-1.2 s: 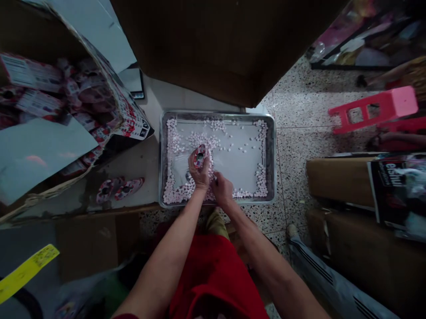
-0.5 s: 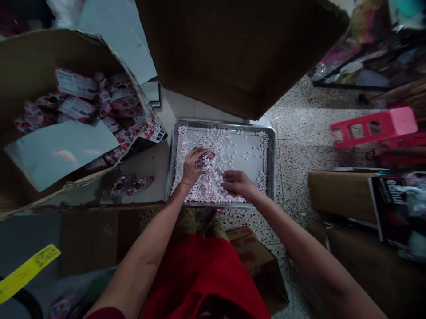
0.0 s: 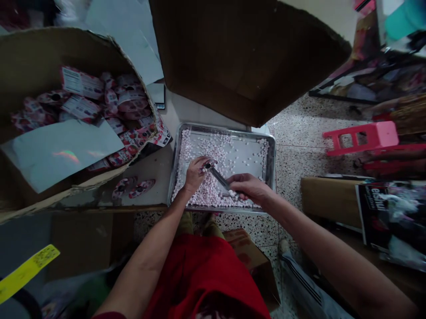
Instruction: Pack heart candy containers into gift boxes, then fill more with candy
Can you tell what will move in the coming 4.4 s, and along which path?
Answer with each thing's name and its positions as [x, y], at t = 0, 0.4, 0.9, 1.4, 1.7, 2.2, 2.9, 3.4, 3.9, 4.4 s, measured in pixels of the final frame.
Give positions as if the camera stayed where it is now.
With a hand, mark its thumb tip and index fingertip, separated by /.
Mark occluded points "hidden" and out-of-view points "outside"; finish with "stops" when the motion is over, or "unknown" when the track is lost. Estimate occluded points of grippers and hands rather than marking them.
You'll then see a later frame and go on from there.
metal candy scoop: [220, 178] [241, 151] [223, 175] [227, 178] [229, 179] [249, 190] [242, 178] [243, 174] [219, 140] [233, 178]
heart candy container: [206, 166] [198, 152] [214, 158] [210, 163] [213, 167] [215, 174] [153, 166] [153, 156] stops
heart candy container: hidden hidden hidden hidden hidden hidden hidden [143, 126] [170, 179] [198, 170]
left hand: [208, 168]/[211, 159] [204, 153]/[198, 145] [219, 160]/[213, 152] [206, 166]/[213, 156] [210, 172]/[215, 163] [218, 179]/[217, 170] [157, 172]/[151, 162] [155, 127]/[144, 126] [181, 192]/[168, 180] [202, 174]/[194, 169]
right hand: [229, 189]/[226, 187] [245, 165]/[243, 161] [223, 180]/[221, 174] [232, 186]/[228, 182] [237, 186]/[235, 187] [253, 202]/[251, 199] [248, 193]/[246, 186] [248, 188]/[246, 182] [231, 153]/[227, 145] [237, 192]/[236, 189]

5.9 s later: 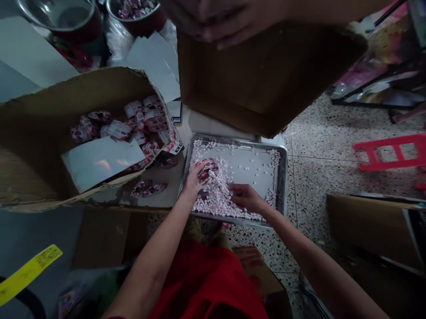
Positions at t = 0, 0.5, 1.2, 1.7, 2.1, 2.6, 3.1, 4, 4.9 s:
metal candy scoop: [225, 188] [220, 182] [222, 186] [233, 183] [230, 188] [253, 198] [251, 195] [244, 187] [240, 191]
heart candy container: [207, 169] [209, 176] [217, 167] [213, 166] [217, 173] [219, 176] [216, 174] [174, 176] [171, 179]
left hand: [205, 163]/[204, 168] [204, 169]/[205, 176] [219, 167]/[213, 160] [215, 169]/[214, 160] [215, 175]/[216, 169] [220, 183]/[218, 173] [217, 182]/[214, 173] [172, 187]/[167, 181] [157, 184]/[163, 178]
right hand: [232, 200]/[227, 193] [225, 187]/[225, 188] [223, 189]/[222, 185] [237, 200]/[233, 192] [235, 195]/[233, 193] [260, 213]/[258, 208] [256, 207]/[255, 202] [250, 201]/[249, 195] [245, 202]/[243, 197]

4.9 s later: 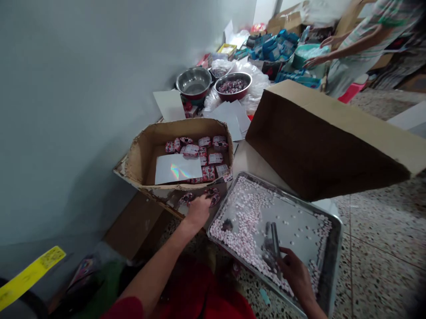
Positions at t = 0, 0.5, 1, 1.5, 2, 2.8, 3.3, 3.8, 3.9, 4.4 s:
metal candy scoop: [276, 241] [275, 199] [268, 220] [265, 230] [261, 231] [258, 218] [281, 234] [260, 229] [262, 235] [263, 227]
heart candy container: [190, 151] [190, 147] [230, 218] [236, 203] [249, 203] [246, 209] [243, 201] [252, 204] [251, 202] [253, 209]
left hand: [207, 199]/[212, 196] [200, 146]/[193, 145] [229, 223]/[227, 211] [240, 210]/[234, 201] [253, 208]/[247, 201] [245, 211]/[250, 203] [245, 203]/[243, 196] [257, 207]/[253, 199] [256, 204]/[252, 197] [254, 210]/[257, 205]
right hand: [279, 256]/[278, 250] [281, 214]/[279, 208] [275, 242]/[272, 232] [262, 249]/[261, 244] [258, 238]/[258, 230] [259, 225]/[259, 225] [280, 252]/[280, 246] [260, 237]/[259, 230] [266, 242]/[265, 235] [266, 235]/[264, 230]

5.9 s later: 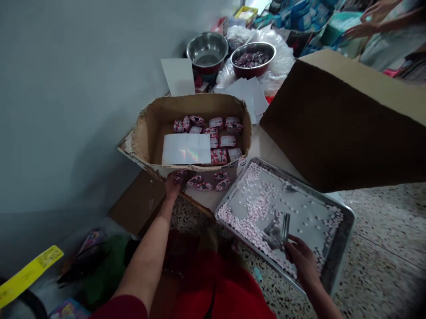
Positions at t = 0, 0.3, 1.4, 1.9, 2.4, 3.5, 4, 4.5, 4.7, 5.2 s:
metal candy scoop: [286, 228] [290, 223] [301, 223] [326, 235] [361, 250] [346, 239] [279, 226] [234, 214] [241, 201] [305, 223]
metal tray of candy: [284, 223] [284, 223] [284, 223] [284, 223] [281, 213] [276, 216] [284, 211] [280, 207] stops
heart candy container: [228, 141] [228, 141] hidden [228, 204] [232, 206] hidden [215, 206] [205, 215] [212, 212] [258, 176]
left hand: [182, 178]/[179, 172] [165, 161]/[165, 157] unknown
right hand: [283, 240]/[284, 236] [286, 235]/[288, 233] [306, 241]/[305, 238] [329, 254]/[327, 252] [357, 259]/[356, 264] [346, 255]/[346, 256] [301, 246]/[297, 245] [243, 228]/[242, 226] [249, 213]/[247, 213] [302, 232]/[300, 234]

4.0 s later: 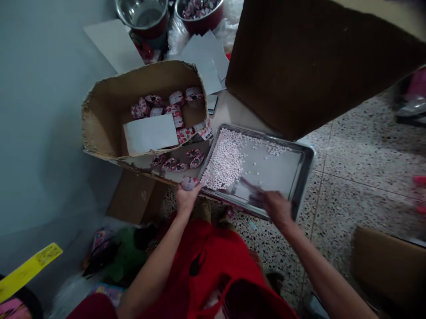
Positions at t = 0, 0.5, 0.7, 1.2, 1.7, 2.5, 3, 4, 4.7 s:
metal candy scoop: [250, 186] [212, 186] [217, 173] [273, 179] [249, 166] [244, 163] [249, 162] [248, 166] [248, 172]
heart candy container: [190, 183] [182, 193] [187, 189] [226, 147] [239, 147] [238, 152] [239, 153] [239, 147] [236, 159]
left hand: [201, 185]/[190, 183] [183, 190]/[180, 190] [190, 190]/[184, 184] [230, 149]/[224, 142] [243, 150]/[238, 144] [234, 152]/[241, 147] [234, 154]/[240, 148] [240, 148]/[240, 141] [236, 162]/[238, 155]
right hand: [268, 198]/[266, 198] [221, 195]/[221, 195] [225, 182]/[224, 182] [270, 186]/[269, 188] [245, 173]/[243, 174] [246, 170]/[247, 171] [253, 170]/[256, 173] [248, 171]/[248, 174] [253, 181]/[258, 184]

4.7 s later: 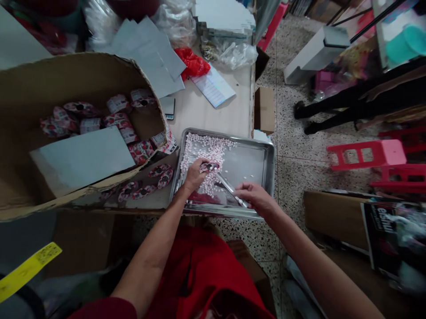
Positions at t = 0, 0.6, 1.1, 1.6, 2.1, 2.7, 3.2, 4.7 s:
metal candy scoop: [225, 183] [240, 189] [236, 170] [239, 171] [232, 169] [217, 160] [218, 175] [219, 178]
heart candy container: [209, 167] [152, 207] [161, 196] stops
heart candy container: [158, 140] [158, 140] [158, 140] [158, 140] [178, 156] [198, 173] [208, 155] [206, 164]
left hand: [209, 171]/[210, 164] [158, 212]/[149, 208] [167, 200]/[155, 196] [139, 169]/[136, 165] unknown
right hand: [233, 193]/[237, 194] [241, 197]/[243, 194] [241, 181]/[240, 177] [242, 180]/[242, 177] [238, 181]/[237, 176] [229, 168]/[227, 167] [218, 185]/[217, 183] [224, 185]/[222, 182]

